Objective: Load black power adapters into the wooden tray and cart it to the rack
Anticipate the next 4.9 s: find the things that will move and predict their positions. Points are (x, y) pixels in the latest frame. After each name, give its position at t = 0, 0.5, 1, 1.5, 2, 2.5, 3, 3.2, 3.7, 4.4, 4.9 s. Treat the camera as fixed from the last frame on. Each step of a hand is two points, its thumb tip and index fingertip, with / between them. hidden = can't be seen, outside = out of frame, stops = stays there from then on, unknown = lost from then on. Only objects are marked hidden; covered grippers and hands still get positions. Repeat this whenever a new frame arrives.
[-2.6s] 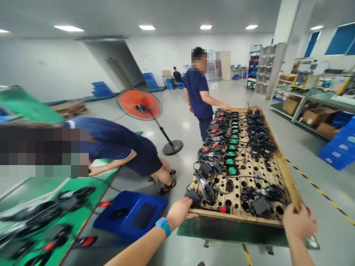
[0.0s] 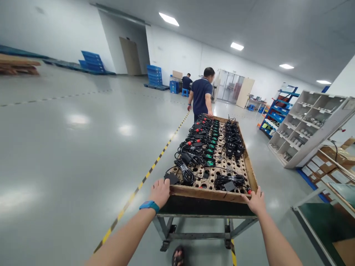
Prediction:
wooden tray of black power adapters: (214, 157) (215, 156) (217, 155) (217, 154) (218, 155) (219, 152) (220, 153) (218, 153) (221, 157) stops
green-topped metal cart: (204, 211) (203, 213) (206, 212) (203, 211) (205, 213) (210, 213) (210, 215) (207, 214) (211, 220) (209, 213) (212, 214)
left hand: (168, 192)/(168, 186) (172, 196)/(168, 185) (177, 190)/(167, 182) (175, 193)/(168, 184) (171, 190)/(168, 183) (167, 195)/(168, 185) (168, 194)/(167, 184) (170, 194)/(167, 184) (168, 198)/(167, 185) stops
right hand: (243, 194)/(251, 194) (241, 199)/(251, 195) (242, 199)/(250, 195) (242, 196)/(251, 195) (243, 198)/(250, 196) (245, 198)/(253, 196) (248, 197)/(255, 196) (248, 198)/(254, 196) (250, 198)/(255, 196) (250, 200)/(254, 196) (246, 200)/(252, 195)

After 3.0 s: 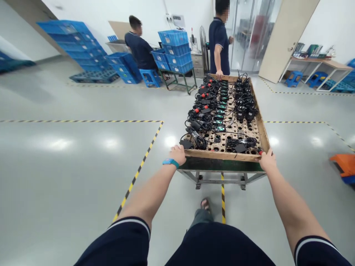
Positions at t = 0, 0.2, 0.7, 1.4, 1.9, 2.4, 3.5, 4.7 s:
wooden tray of black power adapters: (226, 117) (224, 117) (227, 121) (226, 121) (226, 121) (219, 121) (218, 120) (220, 118)

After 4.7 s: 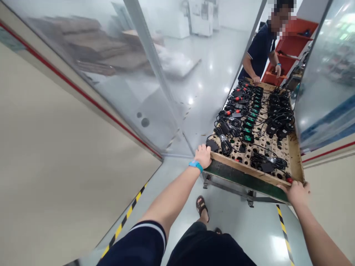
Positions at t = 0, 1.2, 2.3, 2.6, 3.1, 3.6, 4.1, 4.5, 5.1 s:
wooden tray of black power adapters: (256, 130) (260, 129) (270, 135) (269, 134) (265, 131) (265, 130) (264, 134) (274, 141) (252, 133)
green-topped metal cart: (245, 183) (246, 183) (256, 186) (253, 186) (248, 185) (246, 184) (243, 183) (249, 188) (232, 178)
left hand: (210, 159)/(209, 151) (214, 159)/(210, 149) (220, 159)/(216, 150) (218, 160)/(214, 150) (214, 162)/(210, 151) (213, 161)/(210, 149) (211, 159)/(212, 147) (223, 157)/(224, 145) (204, 154)/(204, 144)
right hand: (282, 183)/(292, 186) (287, 181)/(292, 181) (291, 183)/(294, 181) (291, 182)/(295, 181) (289, 182)/(294, 181) (287, 184)/(293, 183) (283, 184)/(288, 183) (290, 196)/(299, 195) (273, 178)/(280, 179)

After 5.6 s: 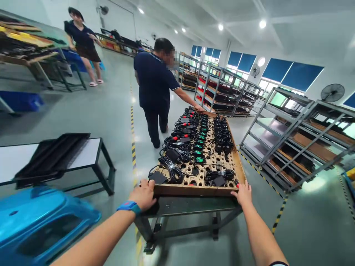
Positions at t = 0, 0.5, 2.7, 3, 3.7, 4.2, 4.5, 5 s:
wooden tray of black power adapters: (201, 154) (197, 152) (211, 149) (208, 149) (210, 153) (209, 151) (211, 155) (208, 154)
green-topped metal cart: (191, 211) (182, 208) (205, 211) (203, 212) (206, 212) stops
left hand: (154, 197)/(152, 185) (145, 198)/(149, 187) outside unknown
right hand: (234, 189)/(239, 186) (227, 187)/(234, 183) (238, 187)/(248, 185) (240, 186)/(247, 185) (238, 187)/(244, 183) stops

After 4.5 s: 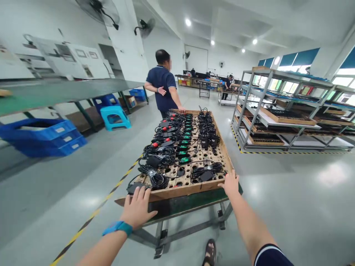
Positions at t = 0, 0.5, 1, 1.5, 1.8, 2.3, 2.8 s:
green-topped metal cart: (187, 208) (185, 208) (187, 210) (194, 204) (193, 206) (184, 208) (188, 208)
left hand: (155, 211)/(150, 190) (161, 208)/(148, 189) (161, 215)/(153, 191) (168, 209)/(158, 188) (170, 208)/(162, 187) (155, 208)/(147, 190) (159, 208)/(151, 188)
right hand: (219, 181)/(226, 177) (220, 182)/(226, 177) (224, 180)/(230, 178) (225, 177)/(231, 174) (227, 178)/(233, 175) (217, 181)/(224, 177) (222, 180)/(228, 177)

